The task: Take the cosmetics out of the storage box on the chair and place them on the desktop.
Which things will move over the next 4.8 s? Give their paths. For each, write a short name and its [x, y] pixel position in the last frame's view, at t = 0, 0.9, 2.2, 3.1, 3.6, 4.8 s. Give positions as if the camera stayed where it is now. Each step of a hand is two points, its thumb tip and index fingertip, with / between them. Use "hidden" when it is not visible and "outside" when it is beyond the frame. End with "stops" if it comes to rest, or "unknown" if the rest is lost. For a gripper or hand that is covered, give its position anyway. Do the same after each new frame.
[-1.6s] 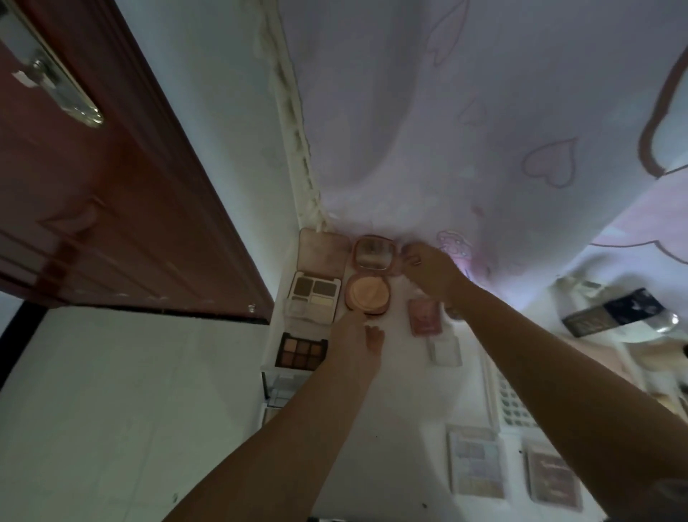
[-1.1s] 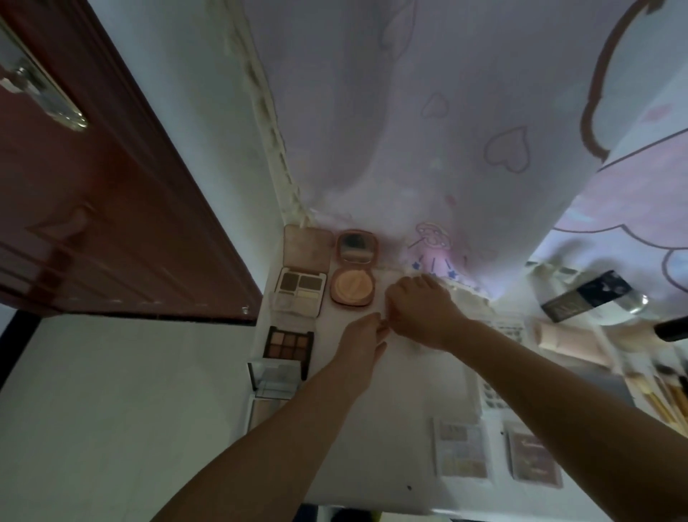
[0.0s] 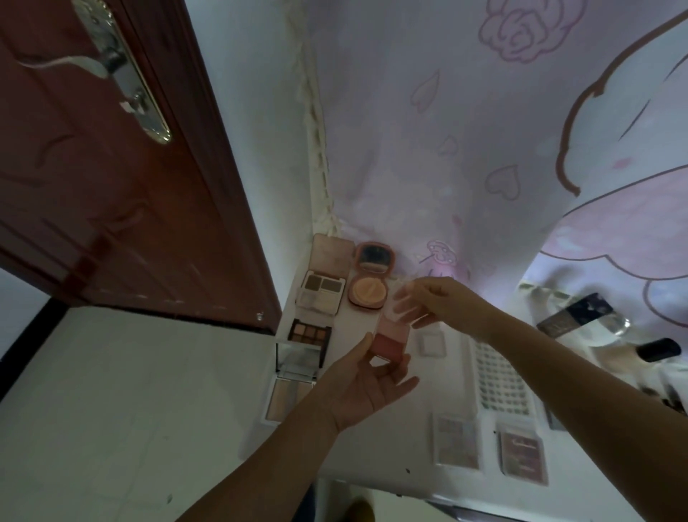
small pink square blush compact: [389, 342] [356, 335] stops
small white square compact with clear lid: [431, 344] [431, 344] [417, 333] [397, 302] stops
round three-shade concealer pot: [436, 301] [436, 301] hidden [436, 307] [438, 332] [435, 330]
round concealer lid with black lettering: hidden hidden hidden hidden [445, 327] [455, 300]
left hand: [379, 333]/[403, 343] [350, 355]/[353, 350] [410, 324]/[427, 335] [404, 321]/[408, 316] [425, 313]/[452, 332] [451, 341]/[444, 328]
right hand: [410, 289]/[396, 300] [373, 293]/[373, 293] [433, 299]/[424, 306] [433, 305]/[427, 287] [423, 329]/[435, 330] [444, 309]/[454, 294]

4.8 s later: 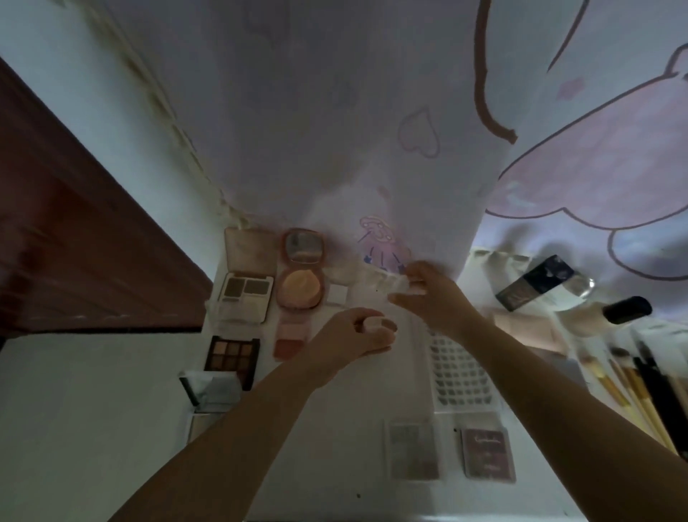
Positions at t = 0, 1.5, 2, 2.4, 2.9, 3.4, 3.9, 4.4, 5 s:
round three-shade concealer pot: [375, 326] [368, 293] stops
white nine-shade pastel eyeshadow palette: [413, 450] [377, 442] [330, 453] [299, 457] [276, 454] stops
clear four-shade reddish eyeshadow palette: [487, 453] [487, 453] [487, 453] [486, 453] [485, 452] [483, 451] [465, 443] [382, 430] [335, 369]
left hand: [395, 337]/[389, 320] [364, 439]/[372, 438] [301, 427]/[349, 442] [271, 472]/[296, 472] [261, 490]/[267, 493] [460, 460]/[470, 457] [446, 424]/[477, 439] [360, 409]/[401, 418] [334, 378]/[344, 379]
right hand: [388, 297]/[399, 276] [384, 488]/[378, 432] [341, 415]/[330, 411] [292, 372]/[295, 375] [298, 368]/[295, 355] [497, 486]/[496, 451] [461, 475]/[464, 433] [404, 384]/[396, 391] [362, 321]/[355, 322]

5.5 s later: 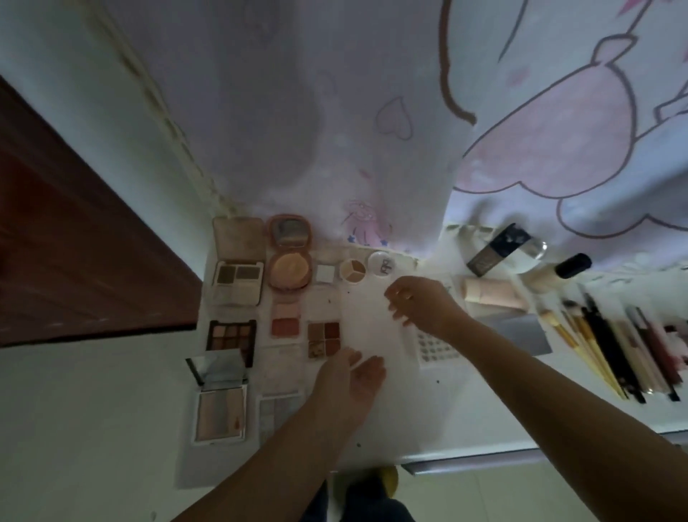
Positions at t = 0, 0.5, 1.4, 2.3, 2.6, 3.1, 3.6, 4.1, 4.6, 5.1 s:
silver rectangular mirrored powder compact: [521, 335] [507, 337] [476, 345] [435, 375] [381, 409] [351, 403] stops
white false eyelash tray: [434, 336] [434, 336] [434, 336] [434, 336] [434, 336] [434, 336] [434, 336] [442, 320] [485, 325] [480, 315]
clear plastic eyelash tray cover: [437, 322] [437, 322] [437, 322] [437, 322] [437, 322] [437, 322] [437, 322] [440, 319] [467, 321] [424, 294]
left hand: [368, 346]/[368, 348] [510, 376]/[521, 367] [476, 343]/[496, 334] [421, 378]/[432, 361] [375, 430]/[382, 418] [357, 425]/[363, 421] [406, 419]/[413, 415] [483, 338]/[412, 321] [512, 334]/[441, 303] [441, 332]/[447, 315]
right hand: [391, 294]/[387, 297] [518, 360]/[506, 333] [497, 340]/[471, 316] [462, 336]/[437, 344] [382, 345]/[381, 362] [346, 347]/[354, 368] [414, 311]/[414, 325] [486, 324]/[471, 327] [497, 317]/[461, 312] [507, 310]/[482, 313]

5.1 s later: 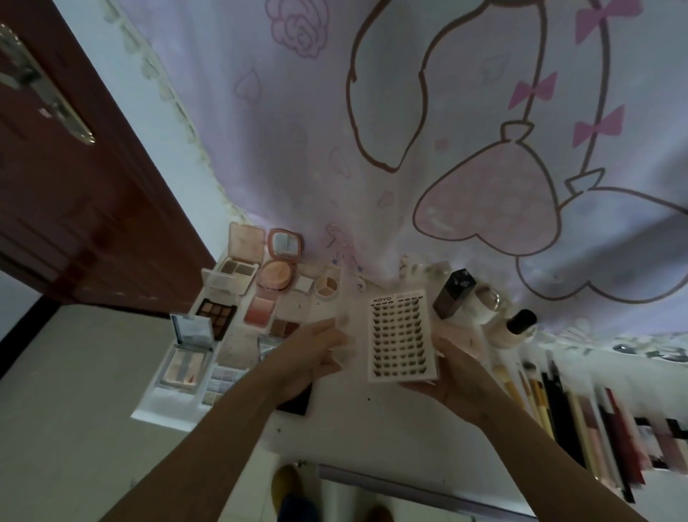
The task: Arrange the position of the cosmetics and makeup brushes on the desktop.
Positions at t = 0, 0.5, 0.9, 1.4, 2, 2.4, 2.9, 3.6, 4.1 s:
white false eyelash tray: [400, 336] [368, 338] stops
clear plastic eyelash tray cover: [346, 301] [331, 296] [325, 297] [332, 300] [332, 300] hidden hidden hidden hidden
dark square foundation bottle: [448, 300] [448, 300] [448, 300] [447, 301] [453, 297] [426, 345] [368, 336] [403, 276] [394, 270]
black square bottle cap: [460, 283] [460, 283] [460, 283] [460, 282] [483, 278] [475, 345] [572, 337] [445, 297] [416, 273]
left hand: [349, 335]/[359, 322] [313, 320]/[309, 324] [320, 318]/[307, 309] [435, 309]/[428, 285] [468, 309]/[455, 296] [446, 377]/[438, 347] [398, 354]/[384, 358] [414, 282]/[405, 274] [400, 277]/[395, 265]
right hand: [424, 337]/[404, 335] [399, 344]/[387, 337] [396, 347]/[402, 336] [464, 274]/[468, 255] [480, 259]/[475, 266] [445, 339]/[470, 363] [549, 330]/[547, 357] [441, 299]/[446, 297] [413, 275]/[416, 271]

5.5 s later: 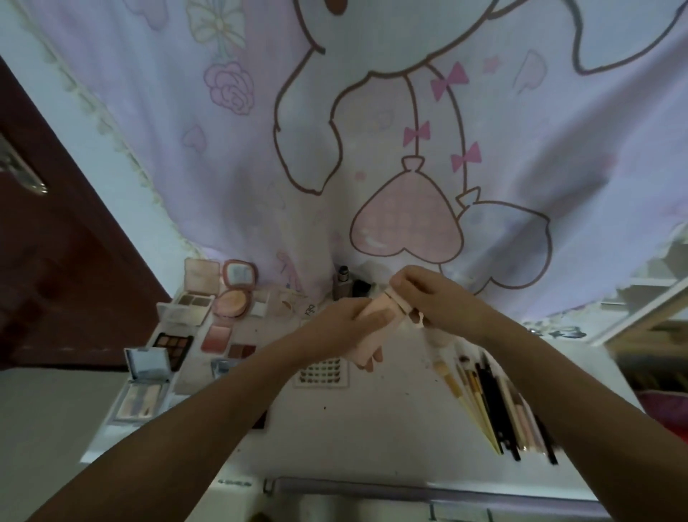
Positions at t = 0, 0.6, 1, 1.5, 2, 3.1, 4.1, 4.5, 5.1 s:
peach pink cosmetic tube: [371, 327] [359, 335] [350, 342] [340, 333] [381, 326] stops
small peach tube cap: [399, 298] [402, 318] [386, 323] [357, 306] stops
rounded white cosmetic bottle: [417, 306] [417, 306] [417, 306] [417, 306] [417, 306] [422, 291] [374, 301] stops
shiny translucent bottle cap: [422, 302] [422, 302] [422, 302] [422, 302] [422, 302] [426, 283] [404, 283] [402, 289] [409, 293]
left hand: [390, 308]/[388, 321] [371, 312]/[378, 326] [353, 329]/[356, 331] [338, 322]/[339, 322] [372, 333]/[374, 335] [425, 306]/[411, 282] [387, 290]/[397, 297] [386, 295]/[395, 300] [390, 306]/[395, 293]
right hand: [391, 278]/[394, 298] [399, 304]/[390, 314] [382, 320]/[381, 323] [356, 306]/[365, 306] [388, 305]/[391, 305] [423, 277]/[427, 280] [407, 265]/[390, 266] [401, 272]/[389, 273] [397, 267]/[401, 306]

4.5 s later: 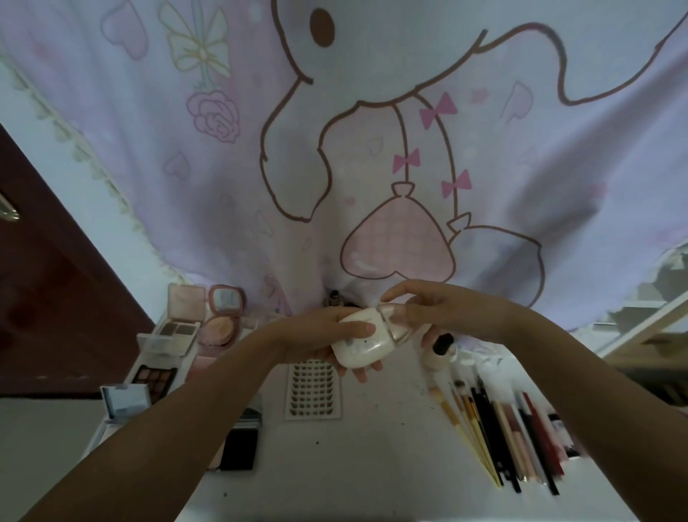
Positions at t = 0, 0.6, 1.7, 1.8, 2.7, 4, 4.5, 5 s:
rounded white cosmetic bottle: [362, 338] [368, 337] [391, 306] [390, 316] [387, 312] hidden hidden hidden
shiny translucent bottle cap: [396, 322] [403, 325] [394, 342] stops
beige liquid foundation bottle: [435, 356] [435, 356] [435, 356] [435, 356] [432, 357] [365, 338] [368, 330] [366, 335]
black cylindrical applicator cap: [443, 343] [443, 343] [443, 343] [443, 343] [442, 342] [404, 331] [427, 307] [433, 304]
left hand: [380, 330]/[389, 333] [384, 340]/[389, 326] [393, 314]/[388, 305] [390, 320]/[388, 312] [445, 365]/[444, 357] [384, 355]/[378, 334] [386, 346]/[381, 326] [385, 355]/[383, 335]
right hand: [395, 305]/[382, 305] [390, 299]/[395, 338] [397, 339]/[401, 349] [398, 341]/[399, 349] [433, 334]/[446, 341] [397, 311]/[399, 337] [418, 302]/[415, 309] [425, 294]/[423, 308]

